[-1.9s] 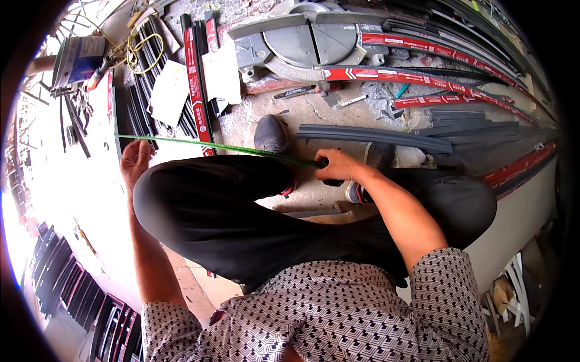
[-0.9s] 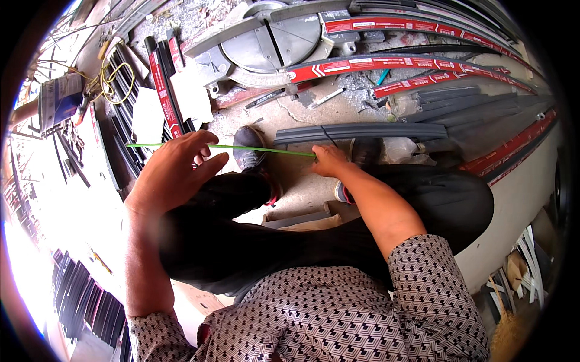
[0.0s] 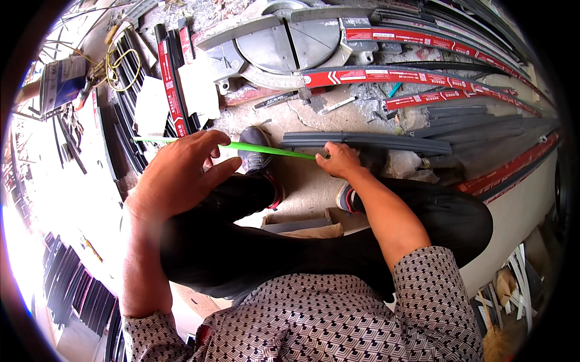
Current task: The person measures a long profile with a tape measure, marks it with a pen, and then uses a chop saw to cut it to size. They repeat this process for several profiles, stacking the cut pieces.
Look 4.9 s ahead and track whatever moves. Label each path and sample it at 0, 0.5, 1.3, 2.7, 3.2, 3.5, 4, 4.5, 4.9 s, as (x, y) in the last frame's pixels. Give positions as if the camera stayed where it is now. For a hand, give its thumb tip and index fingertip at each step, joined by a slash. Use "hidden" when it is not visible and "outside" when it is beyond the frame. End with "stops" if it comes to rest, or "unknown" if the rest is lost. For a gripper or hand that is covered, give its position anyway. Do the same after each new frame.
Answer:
green tape measure: (243, 147) (240, 146) (240, 146) (240, 146) (243, 144) (237, 142) (326, 139) (179, 63) (158, 71)
short gray profile with red film: (369, 140) (369, 140) (314, 110) (115, 111) (115, 126) (120, 131) (113, 153) (85, 153) (86, 143)
left hand: (232, 163)/(224, 146) (232, 164)/(224, 146) (236, 157)/(220, 147) (76, 111)/(102, 91) (60, 133)/(76, 110) (59, 140)/(74, 117) (58, 145)/(68, 129) (64, 147)/(84, 115) (65, 142)/(88, 110)
right hand: (318, 157)/(328, 151) (331, 141)/(335, 131) (321, 118)/(304, 96) (276, 134)/(282, 104) (331, 171)/(334, 148) (331, 174)/(329, 156) (341, 154)/(343, 147) (366, 151)/(365, 151) (361, 153)/(360, 157)

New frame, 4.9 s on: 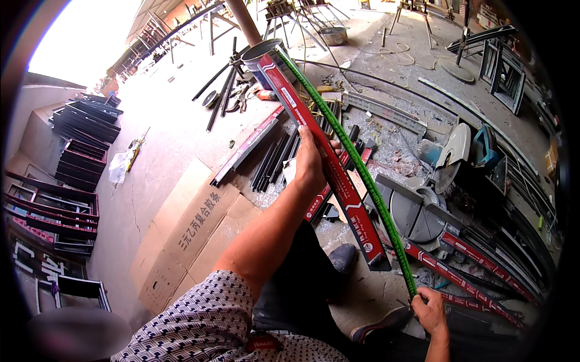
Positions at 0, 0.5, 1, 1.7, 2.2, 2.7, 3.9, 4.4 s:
green tape measure: (361, 167) (361, 171) (359, 173) (353, 175) (366, 204) (373, 211) (376, 215) (377, 215)
short gray profile with red film: (324, 154) (325, 154) (325, 155) (325, 161) (317, 169) (314, 164) stops
left hand: (300, 126)/(325, 135) (303, 126)/(326, 135) (304, 125)/(327, 135) (297, 123)/(318, 132) (294, 116)/(315, 118) stops
right hand: (416, 296)/(412, 299) (415, 297)/(410, 301) (414, 297)/(410, 301) (411, 299)/(409, 300) (414, 296)/(413, 294) (417, 294)/(416, 291) stops

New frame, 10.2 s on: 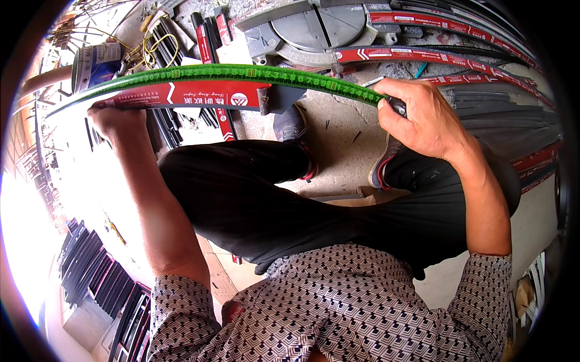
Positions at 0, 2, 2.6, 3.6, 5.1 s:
green tape measure: (227, 71) (227, 72) (227, 72) (225, 71) (216, 38)
short gray profile with red film: (154, 94) (153, 94) (153, 94) (153, 94) (137, 105)
left hand: (95, 98)/(106, 75) (96, 98)/(105, 76) (95, 97)/(105, 76) (94, 96)/(105, 74) (92, 118)/(105, 107)

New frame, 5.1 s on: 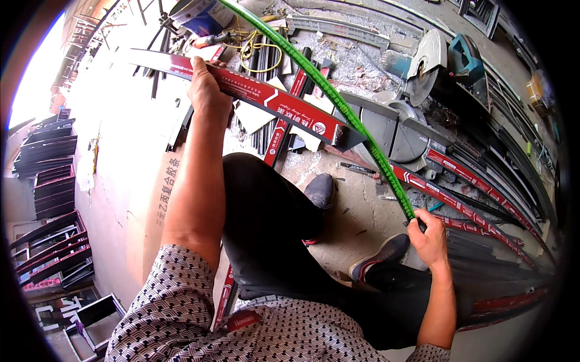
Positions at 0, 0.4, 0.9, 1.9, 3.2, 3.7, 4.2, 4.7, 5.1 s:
green tape measure: (335, 98) (340, 101) (356, 104) (340, 148) (313, 166) (312, 175) (314, 180) (314, 170) (320, 172)
short gray profile with red film: (240, 88) (219, 88) (250, 92) (301, 92) (318, 96) stops
long gray profile with red film: (494, 195) (494, 195) (494, 195) (494, 195) (494, 195) (494, 195) (486, 188) (488, 192) (436, 143)
left hand: (196, 57)/(212, 60) (187, 60)/(196, 65) (261, 87)/(257, 95) (307, 71)/(301, 70) (283, 141)/(283, 147) (276, 157)/(278, 164) (279, 154)/(279, 165) (304, 146)/(304, 155) (320, 155)/(319, 163)
right hand: (413, 220)/(412, 220) (412, 218)/(411, 219) (414, 219)/(412, 220) (403, 230)/(403, 227) (382, 221)/(383, 216) (383, 216)/(387, 206) (454, 169)/(452, 179) (462, 169)/(458, 174) (375, 122)/(371, 132)

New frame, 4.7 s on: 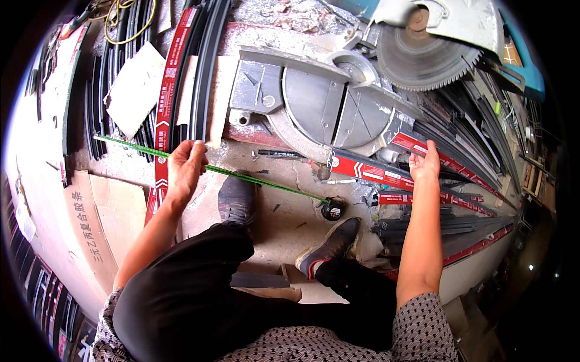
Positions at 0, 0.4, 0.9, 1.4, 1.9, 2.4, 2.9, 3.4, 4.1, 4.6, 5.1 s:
green tape measure: (222, 171) (231, 173) (219, 170) (214, 163) (200, 160) (249, 102) (236, 102) (235, 103) (226, 93) stops
long gray profile with red film: (458, 167) (414, 139) (286, 118) (286, 118) (286, 118) (286, 118) (286, 118) (331, 115) (333, 108) (335, 109) (338, 110)
left hand: (201, 141)/(205, 151) (226, 148)/(227, 157) (209, 140)/(214, 148) (220, 143)/(222, 148) (244, 144)/(239, 143) (258, 130)/(250, 92) (231, 120)/(235, 95) (222, 113)/(226, 87) (189, 100)/(192, 78) stops
right hand: (429, 137)/(422, 141) (308, 87)/(302, 97) (288, 189)/(291, 185) (325, 214)/(336, 192) (337, 205)/(337, 195) (403, 153)/(403, 151) (392, 139)/(393, 137) (386, 136)/(386, 131) (358, 122)/(365, 117) (354, 123)/(363, 118) (353, 124)/(362, 116)

